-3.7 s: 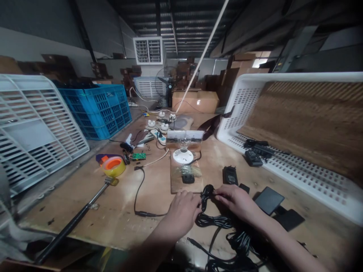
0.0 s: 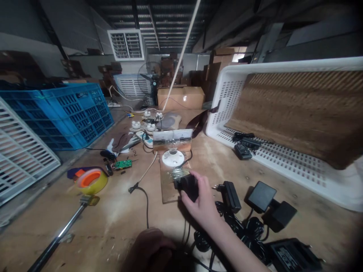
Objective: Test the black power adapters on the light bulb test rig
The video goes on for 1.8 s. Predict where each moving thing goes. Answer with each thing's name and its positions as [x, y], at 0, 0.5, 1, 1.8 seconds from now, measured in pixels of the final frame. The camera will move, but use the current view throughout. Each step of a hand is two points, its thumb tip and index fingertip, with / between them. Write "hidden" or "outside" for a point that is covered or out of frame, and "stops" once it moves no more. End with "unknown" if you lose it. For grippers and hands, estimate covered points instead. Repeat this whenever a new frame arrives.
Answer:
left hand: [164, 250]/[169, 249] [163, 246]/[162, 239] unknown

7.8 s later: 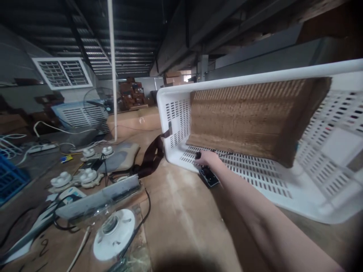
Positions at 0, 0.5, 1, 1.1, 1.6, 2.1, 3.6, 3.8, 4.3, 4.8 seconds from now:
black power adapter: hidden [247, 238] outside outside outside outside outside outside hidden hidden
black power adapter: [208, 176] [264, 256] outside outside outside outside outside outside outside outside
right hand: [196, 156]/[200, 153] [229, 200]/[228, 200] outside outside unknown

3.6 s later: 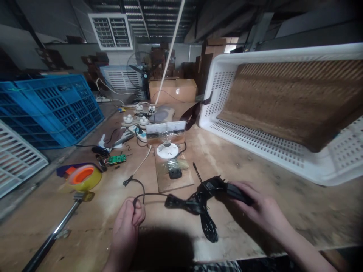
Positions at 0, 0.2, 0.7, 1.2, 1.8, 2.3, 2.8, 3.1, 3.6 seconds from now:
black power adapter: [239, 194] [245, 193] [233, 197] [233, 197] [233, 197] [210, 184] [176, 175] [177, 176] [178, 177]
black power adapter: [214, 185] [214, 185] [214, 185] [214, 184] [228, 167] [216, 160] stops
black test lead cable: [143, 192] [144, 192] [144, 191] [141, 192] [151, 199] [141, 193] [137, 192] stops
left hand: [134, 198]/[138, 211] [133, 198]/[139, 211] [137, 199]/[141, 209] [127, 195]/[134, 203] [147, 220]/[142, 240] [153, 206]/[153, 221] [156, 210]/[160, 212] [155, 209]/[156, 223] [152, 210]/[155, 223]
right hand: [234, 197]/[228, 185] [237, 195]/[233, 183] [211, 217]/[204, 201] [216, 235]/[207, 215] [247, 158]/[245, 154] [210, 189]/[213, 186] [184, 177]/[188, 172] [185, 179]/[188, 174] [185, 180]/[187, 175]

